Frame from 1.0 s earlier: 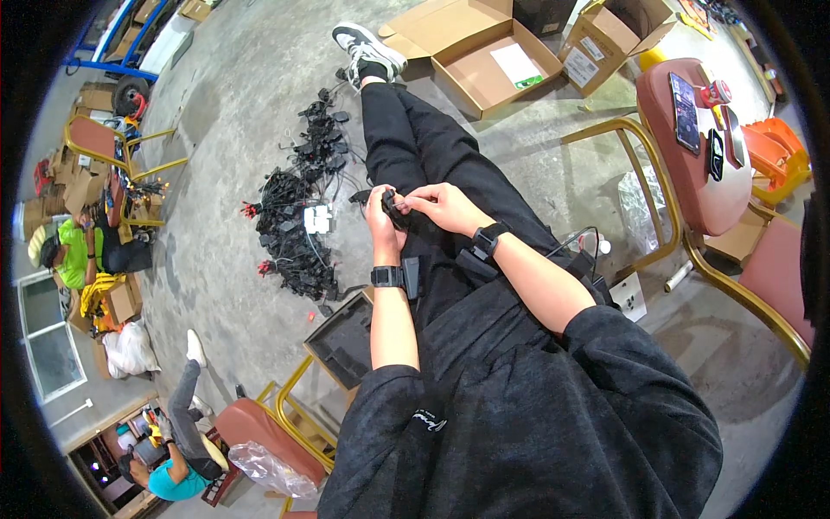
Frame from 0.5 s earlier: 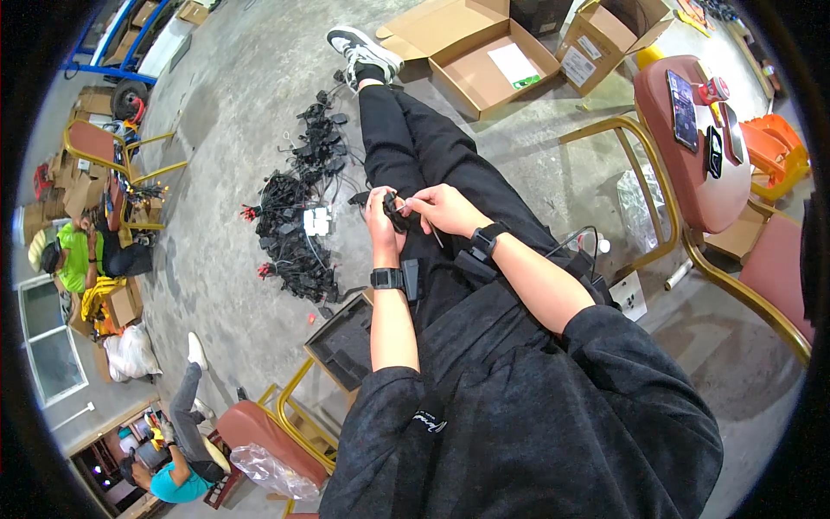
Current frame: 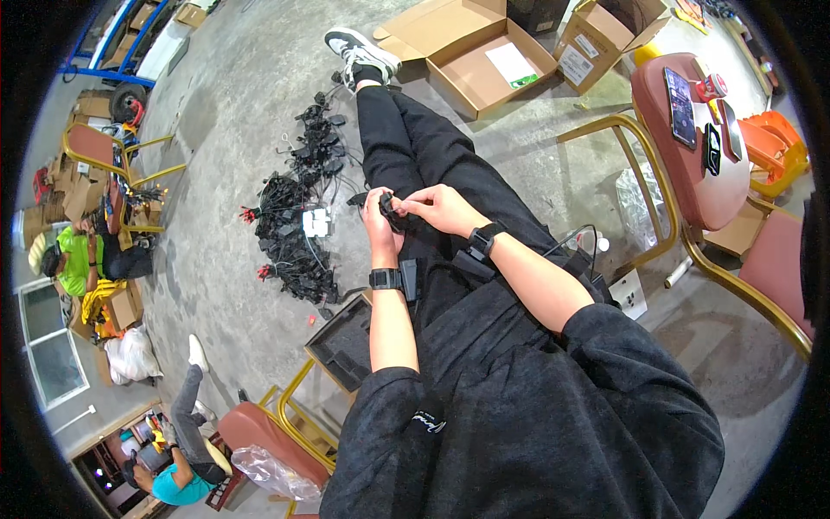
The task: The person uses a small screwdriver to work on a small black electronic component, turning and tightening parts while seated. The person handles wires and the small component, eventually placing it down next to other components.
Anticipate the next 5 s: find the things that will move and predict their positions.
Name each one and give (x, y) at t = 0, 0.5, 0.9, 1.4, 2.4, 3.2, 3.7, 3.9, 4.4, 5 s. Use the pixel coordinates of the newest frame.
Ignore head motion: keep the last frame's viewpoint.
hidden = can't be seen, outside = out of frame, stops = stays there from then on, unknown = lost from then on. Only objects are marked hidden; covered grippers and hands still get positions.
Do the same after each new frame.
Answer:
small thin screwdriver: (421, 218) (412, 212) (405, 206) (434, 227) hidden (434, 229) stops

